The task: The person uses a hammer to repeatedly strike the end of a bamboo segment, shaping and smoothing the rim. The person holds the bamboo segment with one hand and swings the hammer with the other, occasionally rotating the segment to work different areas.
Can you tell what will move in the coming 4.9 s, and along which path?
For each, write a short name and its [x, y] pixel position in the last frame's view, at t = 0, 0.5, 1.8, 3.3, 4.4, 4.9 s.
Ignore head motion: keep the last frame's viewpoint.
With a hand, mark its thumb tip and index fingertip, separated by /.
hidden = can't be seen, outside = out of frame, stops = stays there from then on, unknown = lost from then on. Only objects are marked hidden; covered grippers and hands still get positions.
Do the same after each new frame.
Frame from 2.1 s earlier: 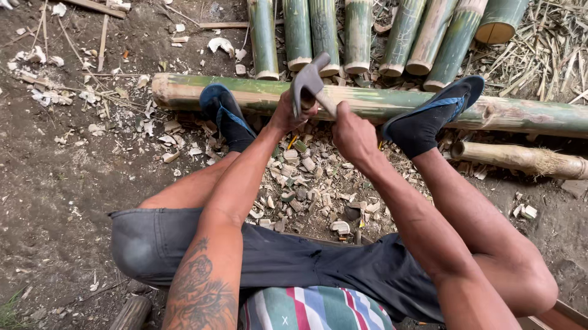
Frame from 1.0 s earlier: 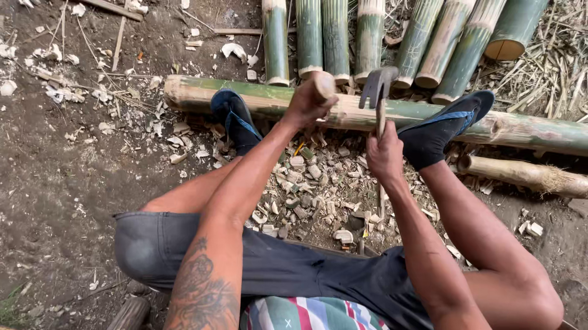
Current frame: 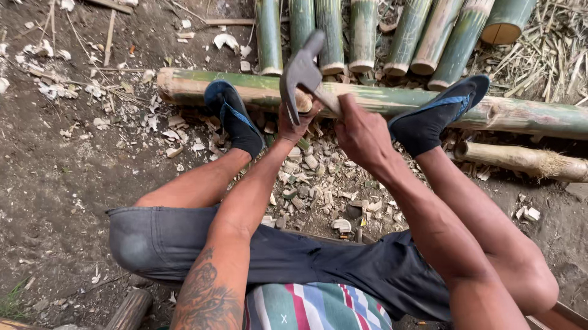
claw hammer with wooden handle: [319, 90] [317, 75] [380, 100] [339, 108] [328, 83] [311, 96]
chisel with wooden handle: [302, 103] [300, 101] [331, 93] hidden [293, 92] hidden
left hand: [320, 107]/[304, 90] [318, 107]/[306, 98] [347, 97]/[342, 86] [335, 115]/[335, 94] [318, 94]/[302, 82] [319, 101]/[308, 89]
right hand: [345, 119]/[346, 110] [342, 105]/[347, 102] [375, 129]/[376, 129] [357, 133]/[359, 130] [346, 109]/[349, 110] [334, 108]/[340, 111]

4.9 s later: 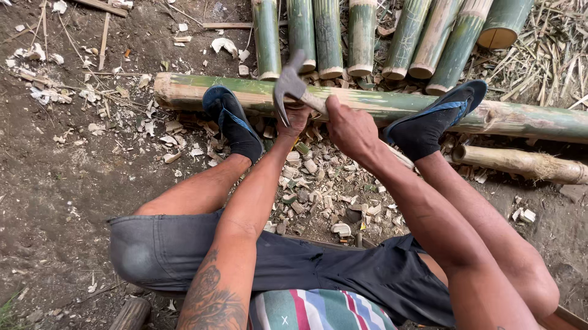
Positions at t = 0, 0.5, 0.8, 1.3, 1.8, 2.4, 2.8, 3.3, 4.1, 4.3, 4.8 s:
claw hammer with wooden handle: [308, 98] [310, 106] [325, 114] [356, 103] [359, 92] [341, 99] [327, 116] [327, 140] [352, 121] [362, 101] [321, 93]
chisel with wooden handle: hidden hidden hidden [311, 85] [319, 73] hidden hidden hidden [292, 87] [301, 90] [300, 101]
left hand: [315, 103]/[304, 90] [314, 112]/[304, 98] [313, 115]/[306, 109] [330, 93]/[314, 74] [334, 82]/[326, 64] [337, 102]/[332, 87] [328, 120]/[323, 106] [323, 130]/[319, 123] [312, 93]/[299, 79] [322, 97]/[310, 82] [315, 108]/[308, 90]
right hand: [330, 110]/[336, 113] [337, 115]/[340, 121] [343, 131]/[347, 125] [361, 134]/[368, 124] [362, 124]/[366, 121] [360, 125]/[364, 122] [346, 131]/[352, 131] [346, 147]/[348, 150] [352, 139]/[360, 134] [361, 123]/[366, 122] [342, 117]/[346, 112]

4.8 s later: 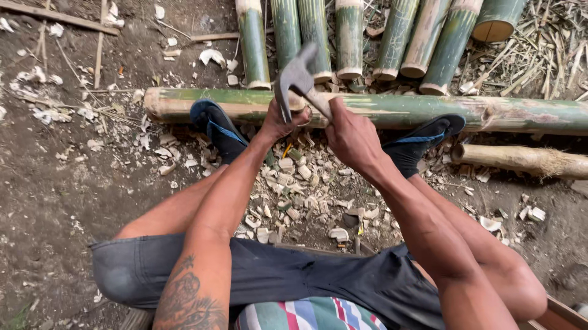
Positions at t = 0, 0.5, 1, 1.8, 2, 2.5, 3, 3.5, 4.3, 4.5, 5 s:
claw hammer with wooden handle: [312, 95] [324, 120] [336, 128] [353, 162] [341, 187] [329, 179] [327, 232] [323, 154] [319, 180] [316, 165] [306, 207]
chisel with wooden handle: [294, 103] [290, 114] [296, 128] [304, 148] [303, 147] [299, 141] [296, 142] [296, 139] [296, 134] [296, 126] [294, 129]
left hand: [309, 109]/[303, 91] [311, 121]/[302, 107] [320, 132]/[312, 121] [309, 164]/[321, 161] [308, 161]/[317, 157] [304, 156]/[313, 148] [302, 157]/[305, 143] [301, 152]/[305, 138] [296, 152]/[307, 141] [297, 149]/[305, 137] [291, 145]/[302, 131]
right hand: [335, 120]/[338, 114] [339, 147]/[345, 139] [344, 147]/[349, 142] [356, 172]/[366, 168] [345, 192]/[359, 185] [330, 189]/[350, 182] [329, 218]/[339, 201] [319, 169]/[339, 168] [321, 183]/[342, 175] [316, 177]/[340, 175] [308, 201]/[326, 187]

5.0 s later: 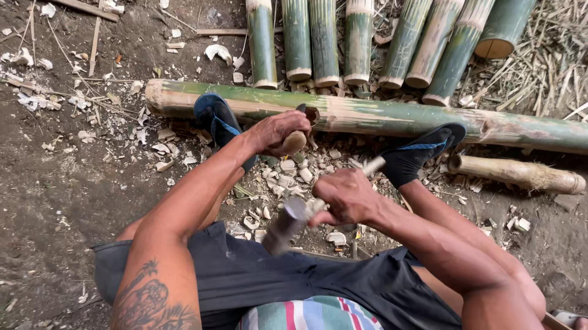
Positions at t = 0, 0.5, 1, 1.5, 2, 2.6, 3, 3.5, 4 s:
claw hammer with wooden handle: [311, 209] [319, 154] [359, 138] [353, 174] [336, 198] [335, 181] [333, 183] [333, 192] [327, 198]
chisel with wooden handle: [297, 131] [294, 114] [291, 96] [314, 146] [315, 152] [317, 141] [315, 140] [309, 151] [316, 148]
left hand: [294, 147]/[305, 134] [312, 142]/[311, 123] [309, 89]/[271, 75] [315, 151]/[330, 153] [311, 161]/[323, 162] [318, 154]/[329, 153] [311, 151]/[323, 151] stops
right hand: [313, 203]/[330, 189] [319, 161]/[338, 161] [360, 152]/[373, 158] [357, 185]/[377, 184] [342, 207]/[361, 198] [338, 193]/[361, 192] [335, 193]/[359, 188] [336, 195]/[356, 189] [330, 208]/[354, 200]

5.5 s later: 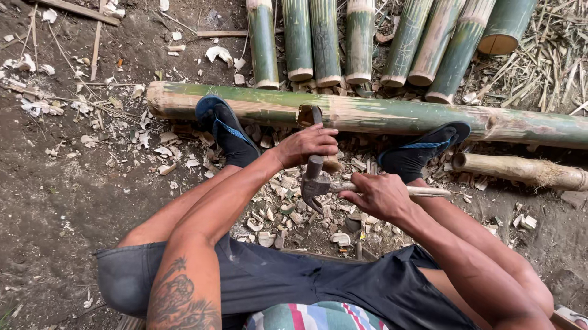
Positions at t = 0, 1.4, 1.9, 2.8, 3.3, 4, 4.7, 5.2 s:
claw hammer with wooden handle: [338, 187] [354, 194] [341, 176] [329, 176] [319, 176] [295, 170] [332, 151] [341, 182]
chisel with wooden handle: [323, 141] [316, 136] [299, 141] [297, 131] [297, 129] [295, 126] [311, 117] [315, 131]
left hand: [326, 159]/[335, 152] [314, 138]/[330, 138] [296, 150]/[313, 143] [300, 149]/[306, 128] [299, 145]/[305, 125] [297, 142]/[304, 123] [311, 128]/[322, 121] [315, 141]/[330, 136]
right hand: [341, 193]/[363, 188] [349, 190]/[365, 181] [343, 183]/[365, 181] [331, 184]/[353, 177] [324, 184]/[345, 176] [302, 179]/[327, 170] [333, 163]/[353, 162] [343, 191]/[365, 186]

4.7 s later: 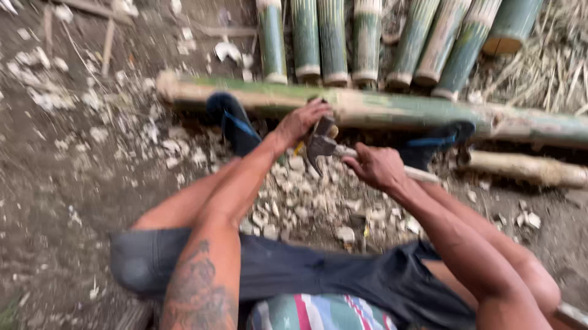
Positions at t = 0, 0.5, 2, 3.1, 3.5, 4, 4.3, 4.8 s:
claw hammer with wooden handle: [342, 151] [351, 181] [348, 199] [344, 156] stops
chisel with wooden handle: [322, 119] [326, 133] [318, 146] [300, 175] stops
short green bamboo segment: [271, 28] [271, 28] [271, 28] [271, 28] [271, 28] [271, 28] [271, 5] [292, 24]
left hand: [321, 130]/[331, 123] [325, 142]/[339, 137] [320, 158]/[331, 153] [297, 127]/[302, 123] [301, 135]/[303, 132] [282, 84]/[275, 74] [289, 80]/[255, 63] [289, 65]/[287, 68]
right hand: [343, 163]/[362, 162] [352, 190]/[374, 186] [349, 207]/[368, 196] [331, 135]/[331, 102] [339, 129]/[326, 100] [328, 134]/[326, 96] [318, 109]/[326, 95] [325, 106]/[321, 97]

